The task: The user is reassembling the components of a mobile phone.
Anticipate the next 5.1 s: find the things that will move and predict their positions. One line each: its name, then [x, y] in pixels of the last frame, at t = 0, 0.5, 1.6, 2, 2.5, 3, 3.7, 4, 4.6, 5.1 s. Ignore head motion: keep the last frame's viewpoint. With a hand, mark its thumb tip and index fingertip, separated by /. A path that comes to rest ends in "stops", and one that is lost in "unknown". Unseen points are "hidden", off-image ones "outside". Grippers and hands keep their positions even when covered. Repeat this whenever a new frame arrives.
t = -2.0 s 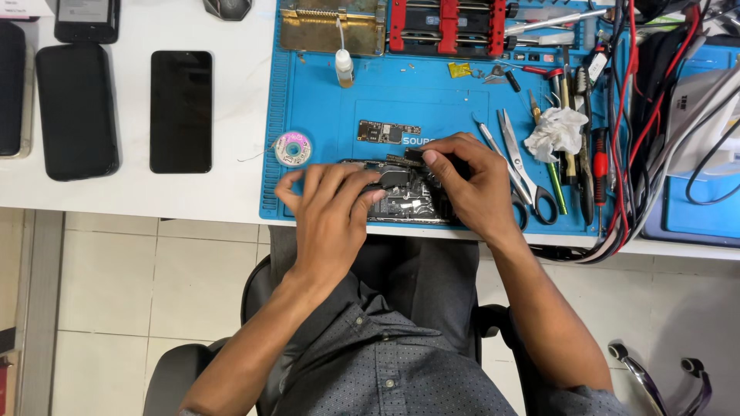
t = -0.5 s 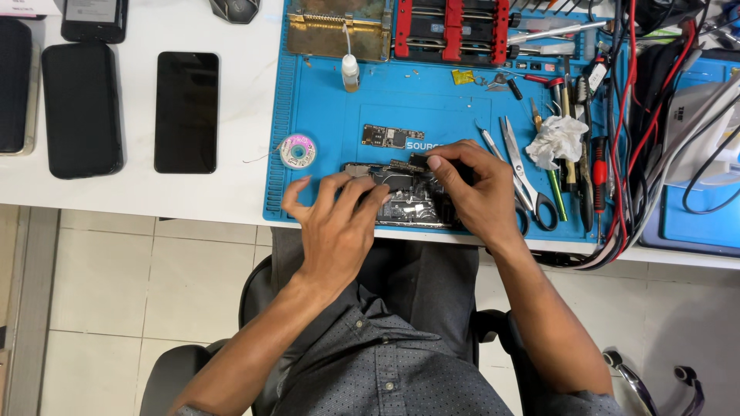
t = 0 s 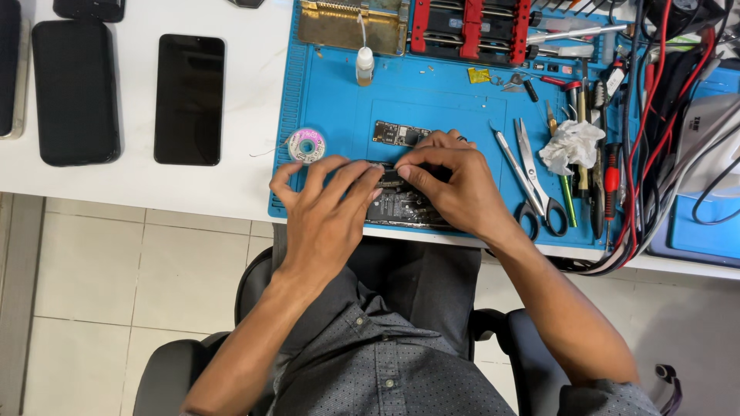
left hand: [376, 182]/[379, 165] [374, 192]/[382, 170] [373, 195]/[379, 183] [364, 201]/[376, 183] [352, 209]/[373, 191] [356, 207]/[372, 190] stops
right hand: [401, 176]/[396, 173] [400, 179]/[397, 175] [407, 215]/[397, 195] [404, 218]/[397, 196] [404, 217]/[397, 194] [403, 209]/[397, 196] stops

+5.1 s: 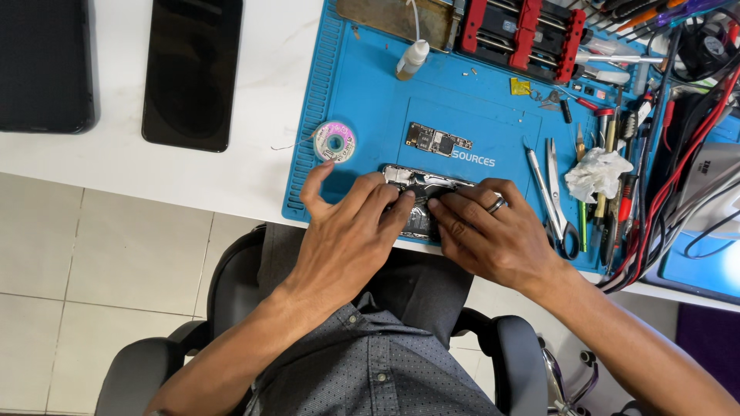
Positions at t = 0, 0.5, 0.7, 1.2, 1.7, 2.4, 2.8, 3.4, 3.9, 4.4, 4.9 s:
left hand: [388, 213]/[408, 204] [391, 209]/[409, 204] [391, 209]/[408, 205] [390, 211]/[408, 202] [391, 209]/[407, 204] [387, 212]/[407, 203] [404, 204]/[423, 209] [431, 198]/[428, 211] [425, 193]/[428, 208] [441, 206]/[428, 216] [422, 201]/[416, 210]
right hand: [437, 224]/[431, 209] [437, 224]/[430, 208] [432, 228]/[430, 209] [435, 222]/[430, 210] [435, 224]/[427, 209] [435, 218]/[434, 207] [438, 206]/[439, 212] [441, 211]/[445, 211] [442, 211]/[445, 211] [445, 210]/[446, 208] [437, 217]/[441, 205]

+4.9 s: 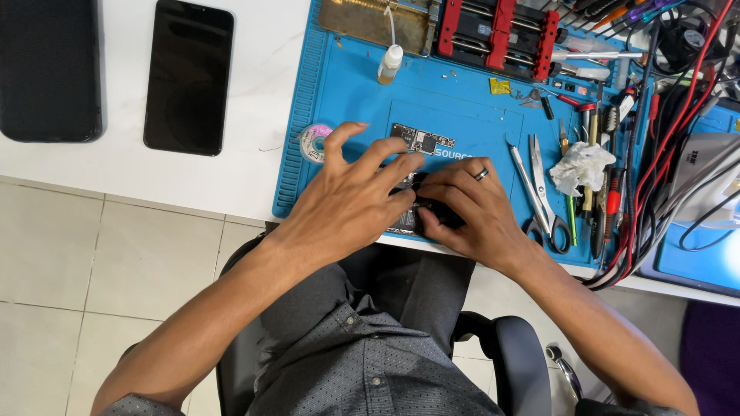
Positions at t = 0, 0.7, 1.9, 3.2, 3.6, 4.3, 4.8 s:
left hand: [404, 197]/[398, 205] [392, 199]/[381, 209] [391, 198]/[374, 218] [386, 195]/[374, 217] [380, 193]/[375, 216] [370, 188]/[373, 212] [374, 191]/[374, 214]
right hand: [420, 212]/[423, 200] [420, 208]/[420, 209] [418, 219]/[409, 207] stops

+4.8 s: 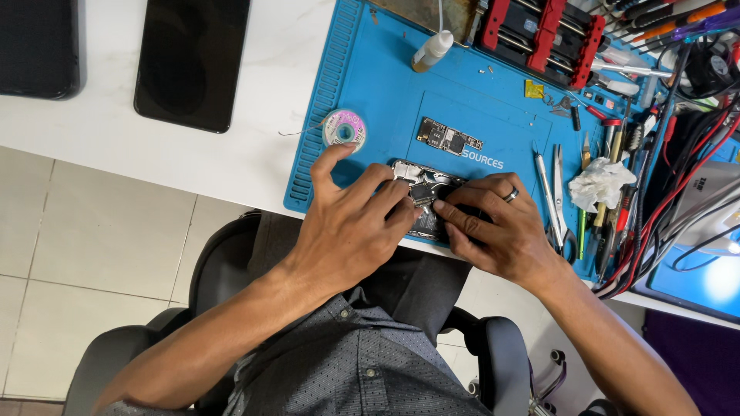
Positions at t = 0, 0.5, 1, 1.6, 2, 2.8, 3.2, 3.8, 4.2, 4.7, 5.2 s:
right hand: [448, 229]/[436, 211] [446, 227]/[436, 210] [449, 230]/[439, 211] [446, 224]/[437, 212] [440, 222]/[437, 211] [450, 226]/[439, 208] [445, 229]/[438, 210] [445, 222]/[438, 209] [438, 217]/[438, 210] [452, 224]/[439, 214] [448, 224]/[436, 207]

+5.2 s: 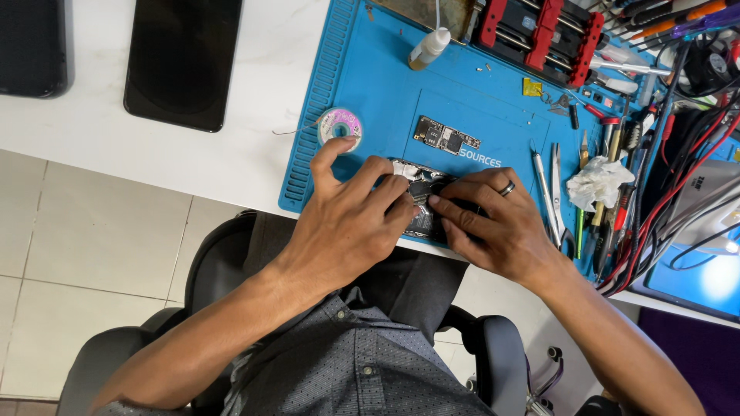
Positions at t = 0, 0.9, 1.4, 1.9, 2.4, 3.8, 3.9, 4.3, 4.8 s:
right hand: [444, 224]/[432, 207] [447, 224]/[431, 207] [461, 215]/[449, 200] [442, 217]/[443, 206] [437, 220]/[439, 206] [436, 224]/[434, 209] [433, 221]/[434, 208] [457, 215]/[448, 203] [445, 225]/[434, 206]

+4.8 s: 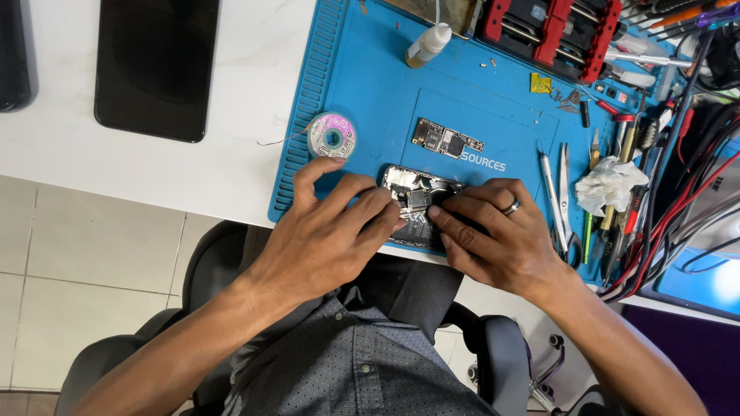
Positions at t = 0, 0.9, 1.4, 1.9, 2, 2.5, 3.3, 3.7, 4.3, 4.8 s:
small phone logic board with dark shield: [417, 202] [417, 202] [417, 200] [416, 205] [416, 205] [413, 206] [435, 206] [442, 207] hidden hidden
left hand: [399, 216]/[388, 218] [408, 225]/[393, 219] [402, 215]/[389, 225] [390, 213]/[383, 228] [389, 213]/[382, 228] [386, 215]/[384, 229] [417, 213]/[425, 218] [423, 214]/[438, 223] [431, 215]/[436, 228] [437, 220]/[437, 232]
right hand: [444, 237]/[433, 217] [453, 238]/[439, 217] [449, 243]/[435, 217] [449, 249]/[436, 221] [447, 251]/[435, 223] [447, 252]/[432, 227] [440, 225]/[440, 220] [446, 226]/[447, 227] stops

